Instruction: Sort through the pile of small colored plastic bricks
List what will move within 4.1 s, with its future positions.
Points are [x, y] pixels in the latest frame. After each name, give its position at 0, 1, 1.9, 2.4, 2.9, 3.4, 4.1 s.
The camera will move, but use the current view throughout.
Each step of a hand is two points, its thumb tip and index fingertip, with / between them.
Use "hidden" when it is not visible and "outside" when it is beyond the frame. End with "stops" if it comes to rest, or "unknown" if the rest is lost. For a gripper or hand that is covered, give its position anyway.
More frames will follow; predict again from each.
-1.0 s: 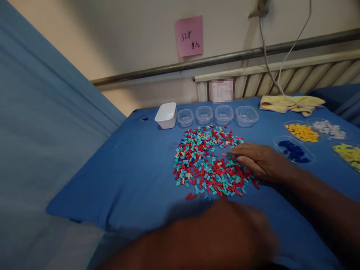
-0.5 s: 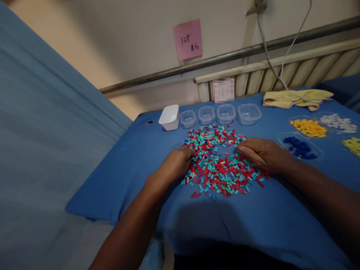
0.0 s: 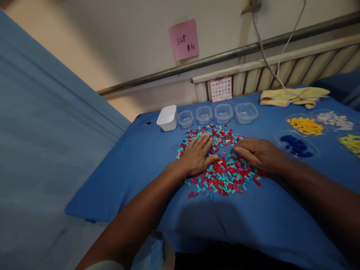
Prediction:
left hand: [219, 157]/[212, 139] [223, 183]/[223, 176] [189, 166]/[192, 166] [195, 157]/[198, 160] [195, 158]/[194, 162] [195, 159]/[199, 159] [211, 153]/[211, 157]
right hand: [236, 151]/[235, 156] [234, 174]/[222, 171] [238, 158]/[247, 166] [238, 157]/[245, 165] [235, 158]/[243, 165] stops

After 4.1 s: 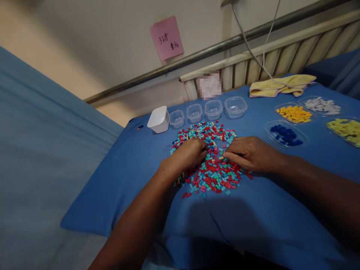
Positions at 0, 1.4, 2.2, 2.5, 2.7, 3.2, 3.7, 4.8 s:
small dark blue plastic bricks: hidden hidden hidden hidden [222, 138] [220, 147] [218, 157] [215, 160]
left hand: [203, 152]/[203, 156] [202, 150]/[207, 153] [174, 161]/[180, 159] [176, 159]/[182, 161] [177, 155]/[180, 157] [206, 161]/[212, 157] [181, 152]/[185, 151] [203, 151]/[207, 149]
right hand: [225, 156]/[233, 162] [222, 158]/[221, 160] [214, 152]/[211, 154] [220, 143]/[217, 142] [222, 140]/[223, 137] [206, 164]/[200, 155] [211, 143]/[208, 146] [207, 142]/[206, 154]

